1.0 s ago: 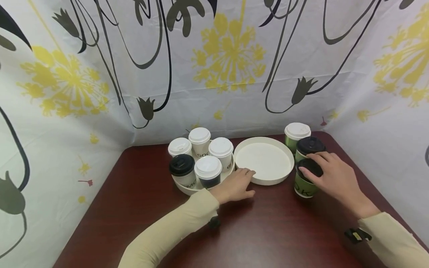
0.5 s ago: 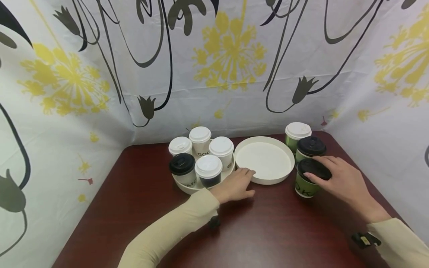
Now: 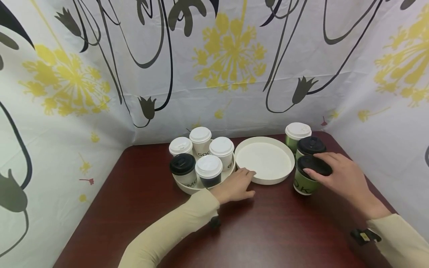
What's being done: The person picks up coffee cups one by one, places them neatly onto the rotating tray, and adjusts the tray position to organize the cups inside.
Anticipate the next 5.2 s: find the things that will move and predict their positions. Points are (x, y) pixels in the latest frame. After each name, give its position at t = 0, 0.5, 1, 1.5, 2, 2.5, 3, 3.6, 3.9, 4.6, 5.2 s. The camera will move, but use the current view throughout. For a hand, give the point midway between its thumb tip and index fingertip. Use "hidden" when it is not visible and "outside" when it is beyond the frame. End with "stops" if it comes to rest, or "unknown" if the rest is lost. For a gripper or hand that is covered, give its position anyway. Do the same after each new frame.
green coffee cup with black lid: (309, 176) (303, 168) (297, 163) (287, 159) (279, 157) (272, 157) (268, 159) (266, 162) stops
right hand: (316, 163) (309, 156) (302, 151) (292, 148) (283, 146) (275, 147) (270, 150) (269, 153) (268, 154) (269, 154) (277, 152)

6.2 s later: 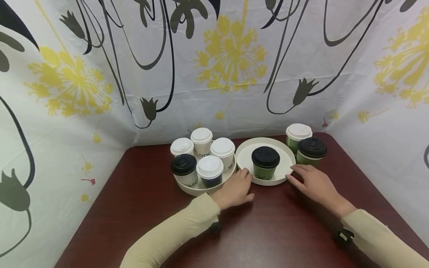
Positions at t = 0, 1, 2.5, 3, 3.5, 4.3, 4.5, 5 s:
green coffee cup with black lid: (265, 163) (265, 163) (252, 158) (250, 156) (248, 154) (247, 152) (246, 148) (246, 148)
left hand: (255, 186) (259, 189) (263, 190) (260, 190) (265, 193) (265, 192) (263, 192) (260, 192)
right hand: (294, 172) (292, 177) (291, 177) (291, 178) (289, 181) (290, 172) (294, 162) (308, 139)

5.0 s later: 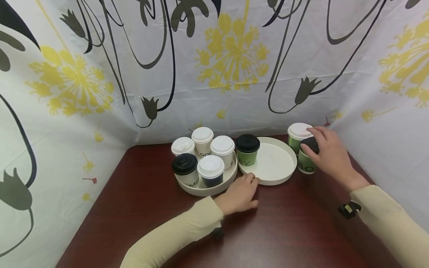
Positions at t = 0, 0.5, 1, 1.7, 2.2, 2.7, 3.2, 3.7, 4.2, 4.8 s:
green coffee cup with black lid: (309, 156) (309, 156) (308, 155) (309, 155) (310, 151) (308, 147) (292, 149) (280, 155) (272, 160) (270, 161)
left hand: (261, 191) (259, 189) (259, 189) (259, 189) (258, 188) (257, 188) stops
right hand: (310, 138) (309, 141) (312, 143) (314, 144) (314, 141) (312, 137) (296, 141) (283, 146) (274, 151) (271, 154)

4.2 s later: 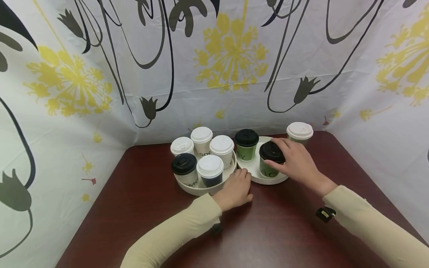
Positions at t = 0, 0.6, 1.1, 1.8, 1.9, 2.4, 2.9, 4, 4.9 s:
green coffee cup with black lid: (246, 144) (246, 144) (246, 144) (246, 144) (246, 144) (246, 144) (249, 140) (254, 135) (259, 133)
green coffee cup with black lid: (271, 159) (269, 161) (267, 161) (266, 161) (266, 161) (266, 161) (262, 161) (254, 158) (249, 154)
left hand: (254, 186) (254, 185) (255, 185) (254, 183) (254, 183) (255, 185) (261, 190) (270, 193) (267, 192)
right hand: (273, 151) (270, 154) (270, 155) (295, 155) (297, 159) (299, 168) (297, 173) (289, 182) (297, 159)

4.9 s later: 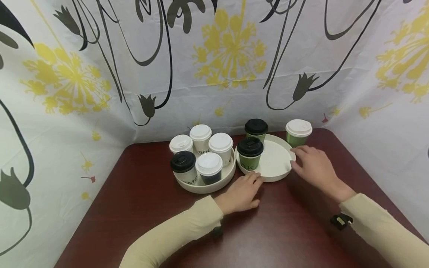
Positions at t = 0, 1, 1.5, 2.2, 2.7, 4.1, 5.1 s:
green coffee cup with white lid: (297, 134) (297, 134) (294, 135) (295, 135) (299, 132) (285, 142) (282, 156)
left hand: (266, 189) (264, 187) (263, 186) (262, 187) (261, 185) (255, 184) (254, 183)
right hand: (296, 156) (302, 128) (301, 126) (304, 126) (307, 121) (295, 133) (289, 147)

